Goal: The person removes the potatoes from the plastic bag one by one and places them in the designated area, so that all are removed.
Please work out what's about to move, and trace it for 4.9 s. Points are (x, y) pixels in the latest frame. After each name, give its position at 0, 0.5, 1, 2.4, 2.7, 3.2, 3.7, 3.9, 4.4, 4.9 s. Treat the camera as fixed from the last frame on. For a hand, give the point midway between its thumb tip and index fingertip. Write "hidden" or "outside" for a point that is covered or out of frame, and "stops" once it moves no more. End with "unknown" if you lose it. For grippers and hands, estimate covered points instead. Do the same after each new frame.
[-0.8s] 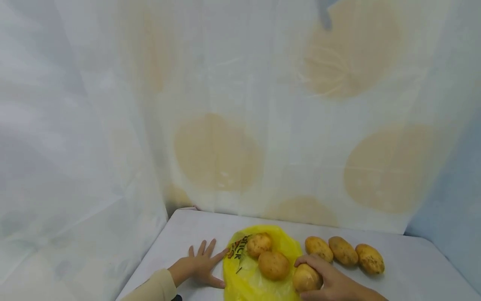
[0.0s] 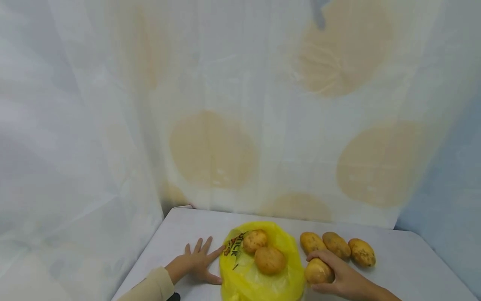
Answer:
yellow-brown potato: (319, 273) (327, 278) (326, 286) (325, 286) (325, 286) (325, 286) (324, 285) (323, 285) (324, 284) (320, 280)
right hand: (310, 270) (317, 274) (317, 280) (316, 282) (316, 282) (316, 283) (317, 282) (315, 282) (317, 278) (320, 268)

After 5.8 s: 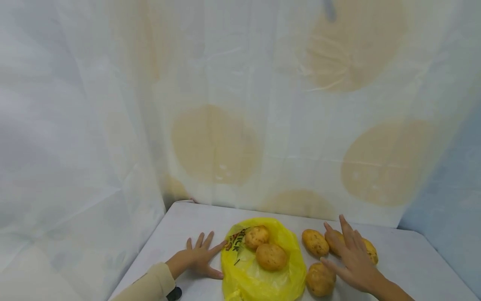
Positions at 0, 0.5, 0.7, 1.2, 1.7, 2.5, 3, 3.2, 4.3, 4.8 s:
right hand: (324, 241) (313, 236) (309, 234) (301, 232) (292, 235) (282, 238) (280, 239) (278, 240) (273, 249) (269, 252)

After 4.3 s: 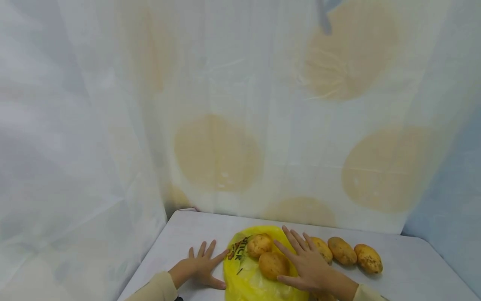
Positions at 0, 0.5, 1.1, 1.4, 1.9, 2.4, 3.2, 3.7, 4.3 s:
right hand: (276, 257) (272, 260) (269, 269) (270, 270) (271, 270) (268, 269) (267, 270) stops

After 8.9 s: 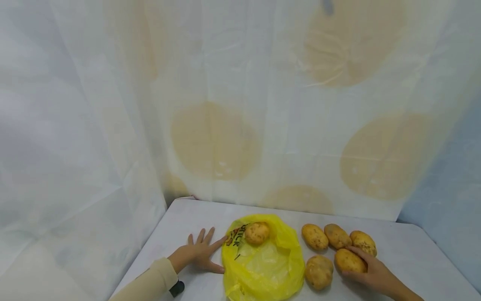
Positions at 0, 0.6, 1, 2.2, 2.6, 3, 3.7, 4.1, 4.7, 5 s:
large oval potato: (350, 263) (348, 265) (347, 266) (349, 273) stops
right hand: (345, 258) (344, 263) (343, 262) (341, 235) (329, 230) (316, 227) (290, 230) (276, 236) (253, 245) (247, 247)

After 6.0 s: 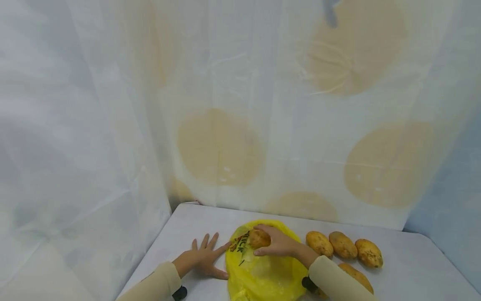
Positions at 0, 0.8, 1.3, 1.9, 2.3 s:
speckled yellow potato: (261, 239) (264, 248) (266, 251) (262, 253) (258, 254)
right hand: (254, 238) (259, 253) (261, 257) (259, 258) (255, 260)

